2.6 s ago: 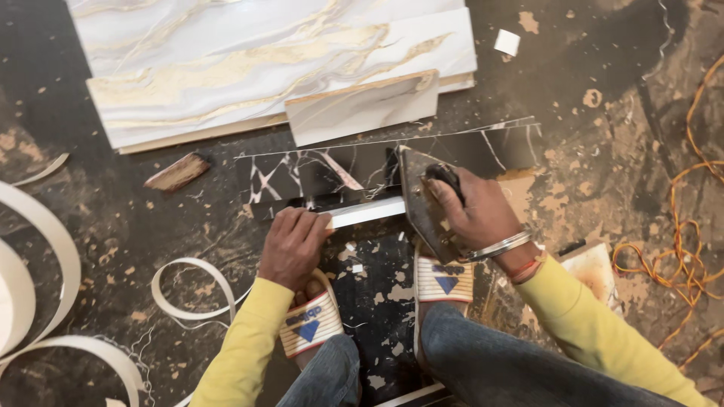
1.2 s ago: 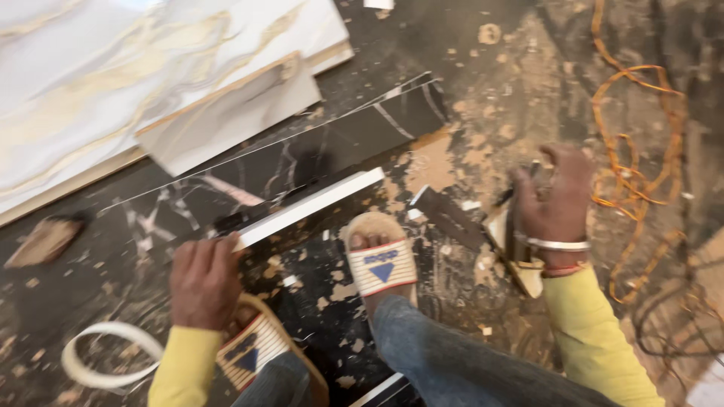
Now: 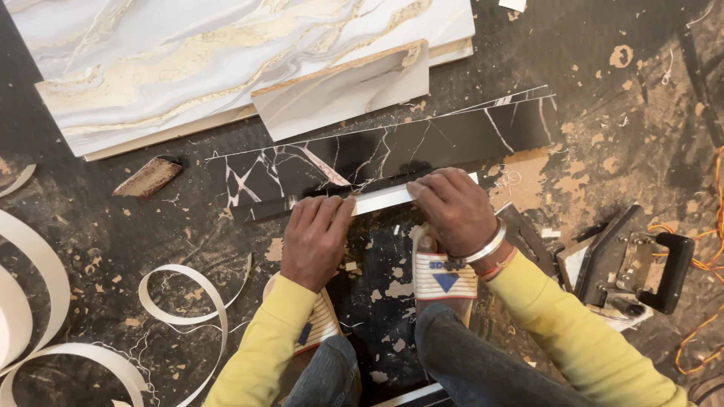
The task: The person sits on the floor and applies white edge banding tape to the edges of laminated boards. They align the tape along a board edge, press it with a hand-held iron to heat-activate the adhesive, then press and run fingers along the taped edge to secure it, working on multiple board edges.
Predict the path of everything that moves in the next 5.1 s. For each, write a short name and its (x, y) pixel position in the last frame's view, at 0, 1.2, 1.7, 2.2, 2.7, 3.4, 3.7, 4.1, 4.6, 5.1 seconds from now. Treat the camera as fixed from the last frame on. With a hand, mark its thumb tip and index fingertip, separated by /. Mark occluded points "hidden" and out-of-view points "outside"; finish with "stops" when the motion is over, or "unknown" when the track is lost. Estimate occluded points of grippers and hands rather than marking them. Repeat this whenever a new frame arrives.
small white marble-patterned board: (382, 199) (384, 200) (379, 203) (381, 201) (383, 201) (389, 198) (410, 200) stops
left hand: (342, 217)/(348, 198) (358, 218)/(346, 196) (314, 229)/(307, 215) (319, 226)/(310, 212) (322, 226)/(314, 214) (328, 223)/(318, 208) (346, 225)/(346, 213) (344, 215)/(335, 200) (338, 227)/(343, 208) (347, 225)/(350, 206)
right hand: (418, 202)/(412, 187) (415, 195)/(413, 178) (458, 191)/(454, 177) (460, 189)/(455, 176) (420, 196)/(419, 179) (393, 214)/(396, 178) (401, 165)/(418, 106) (278, 220)/(286, 152) (391, 174)/(412, 91) (381, 174)/(401, 91)

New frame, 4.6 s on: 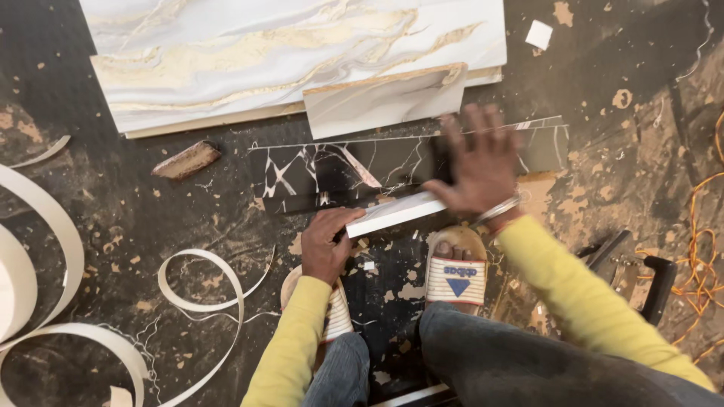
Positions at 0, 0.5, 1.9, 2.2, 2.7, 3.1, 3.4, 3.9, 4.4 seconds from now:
small white marble-patterned board: (421, 206) (422, 205) (421, 208) (414, 208) (397, 209) (363, 210) (346, 235) stops
flat dark scraper blade: (529, 252) (529, 252) (529, 252) (529, 252) (529, 252) (504, 233) (508, 238) (461, 231) (489, 228)
left hand: (350, 229)/(358, 210) (359, 228)/(364, 210) (347, 233)/(359, 211) (341, 235)/(355, 211) (334, 230)/(342, 212) (309, 241)/(310, 230) (283, 238)/(291, 230) (295, 239)/(299, 230) (297, 244)/(299, 232)
right hand: (412, 182)/(441, 107) (405, 181)/(432, 106) (501, 141)/(487, 143) (496, 190)/(487, 187) (476, 184)/(487, 192) (476, 237)/(489, 246) (493, 246)/(520, 233) (451, 231)/(456, 206) (492, 222)/(495, 197)

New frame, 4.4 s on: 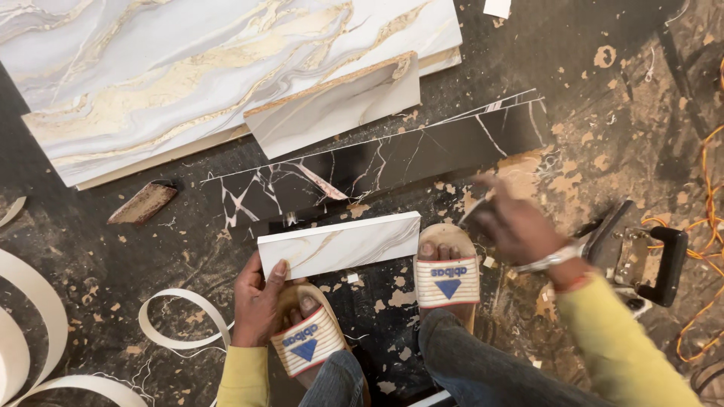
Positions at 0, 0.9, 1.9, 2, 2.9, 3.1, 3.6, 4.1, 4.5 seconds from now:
small white marble-patterned board: (339, 245) (343, 247) (359, 235) (359, 236) (343, 183) stops
small white marble-patterned board: (334, 105) (334, 105) (334, 105) (334, 105) (334, 105) (334, 105) (349, 97) (382, 226) (354, 229)
white edge banding tape: (184, 320) (184, 320) (184, 320) (184, 320) (184, 320) (184, 320) (184, 320) (182, 313) (152, 316)
flat dark scraper blade: (477, 218) (438, 229) (355, 215) (351, 215) (487, 248) stops
left hand: (284, 262)/(286, 248) (286, 265)/(290, 247) (338, 236)/(328, 212) (337, 238)/(324, 207) (301, 182)/(244, 160) (302, 147)/(250, 123) (284, 148)/(248, 112) (257, 298)/(240, 279) (244, 292)/(240, 281)
right hand: (483, 210)/(483, 182) (429, 225)/(427, 213) (366, 208)/(323, 194) (358, 214)/(321, 202) (499, 194)/(496, 172) (458, 128)/(462, 88) (418, 97)/(451, 28) (444, 219)/(452, 204) (428, 216)/(419, 198)

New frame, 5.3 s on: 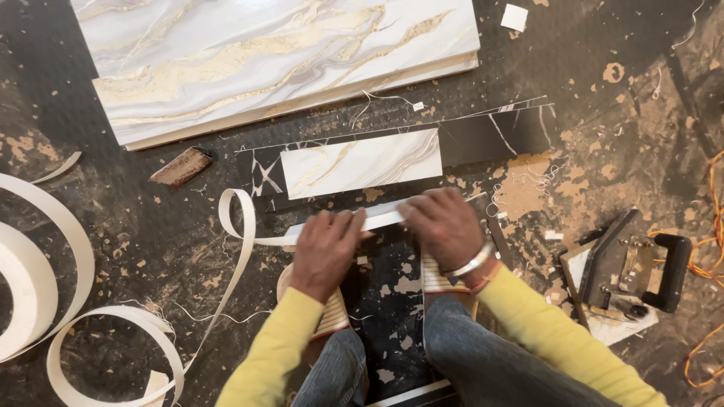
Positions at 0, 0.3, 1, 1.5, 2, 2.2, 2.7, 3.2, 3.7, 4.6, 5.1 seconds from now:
metal iron with black handle: (631, 267) (631, 267) (631, 267) (627, 266) (591, 256) (517, 211) (453, 190) (448, 194) (432, 176) (409, 183) (414, 200)
small white marble-patterned board: (371, 219) (376, 217) (360, 219) (359, 220) (354, 219) (357, 219) (358, 220) (358, 223) (339, 215) (364, 213) (363, 214)
white edge banding tape: (238, 217) (255, 226) (248, 224) (250, 223) (249, 223) (249, 224) (249, 223) (252, 224) (252, 212) (254, 218) (255, 223)
left hand: (363, 231)/(357, 210) (332, 248)/(328, 223) (406, 224)/(400, 200) (399, 221)/(399, 204) (398, 221)/(398, 208) (395, 219)/(391, 208) (402, 219)/(401, 212) (401, 220)/(395, 208) (411, 203)/(398, 191) (384, 211)/(373, 199) (346, 226)/(340, 214)
right hand: (404, 218)/(400, 205) (440, 216)/(438, 199) (442, 218)/(446, 188) (655, 251)/(658, 252) (640, 229)/(609, 229) (558, 191)/(530, 197) (474, 159)/(466, 178) (467, 167)/(463, 169) (441, 159)/(440, 155) (417, 167)/(417, 165) (420, 174)/(413, 187)

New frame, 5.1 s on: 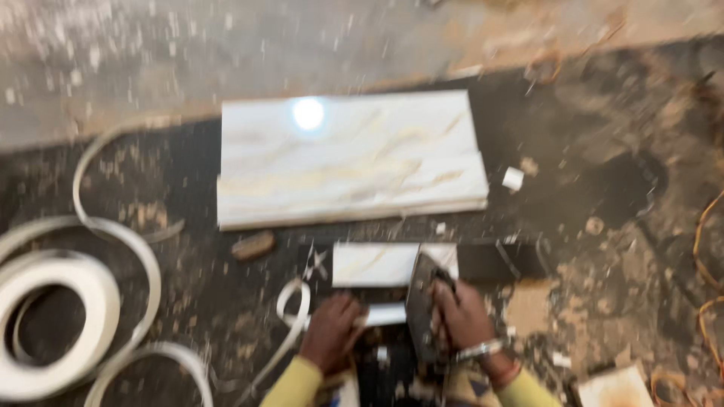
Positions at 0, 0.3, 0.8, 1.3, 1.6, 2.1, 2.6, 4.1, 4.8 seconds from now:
metal iron with black handle: (432, 305) (426, 309) (406, 310) (401, 311) (381, 313) (363, 314) (354, 315) (343, 315) (380, 310)
white edge banding tape: (293, 304) (293, 305) (294, 305) (281, 303) (282, 303) (282, 304) (278, 299) (215, 336) (215, 336)
left hand: (367, 326)/(363, 313) (372, 327)/(365, 319) (373, 330)/(367, 319) (335, 334)/(333, 321) (337, 334)/(336, 321) (343, 337)/(337, 320) (338, 337)/(335, 320) (319, 337)/(306, 315) (346, 335)/(342, 317)
right hand: (438, 285)/(431, 297) (438, 288)/(427, 305) (415, 292)/(410, 312) (410, 292)/(407, 312) (390, 297)/(388, 315) (370, 300)/(372, 319) (361, 301)/(365, 320) (347, 296)/(352, 310) (382, 288)/(390, 304)

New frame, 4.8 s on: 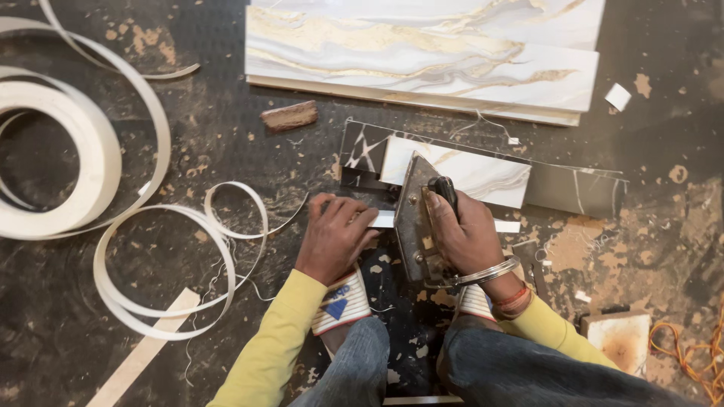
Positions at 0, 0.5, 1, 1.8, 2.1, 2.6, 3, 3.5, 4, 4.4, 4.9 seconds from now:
metal iron with black handle: (427, 219) (479, 220) (584, 272) (642, 354) stops
small white marble-patterned board: (424, 222) (413, 222) (391, 220) (405, 223) (418, 224) (420, 225) (419, 225) (422, 226) (422, 225) (408, 230) (401, 236)
left hand: (372, 233)/(371, 214) (351, 230)/(350, 216) (326, 230)/(326, 212) (353, 232)/(352, 219) (361, 230)/(362, 221) (362, 232)/(366, 223) (403, 236)/(401, 223) (413, 231)/(414, 220) (413, 230)/(421, 214) (384, 221)/(378, 217) (371, 252)/(363, 216)
right hand: (433, 195)/(433, 213) (490, 201)/(488, 218) (611, 256)/(594, 274) (523, 268)/(545, 242) (470, 243)/(475, 220) (477, 239)/(478, 222) (443, 237)/(441, 220) (438, 232)/(439, 216) (434, 234)/(436, 219) (424, 231)/(428, 220) (430, 250)/(436, 230)

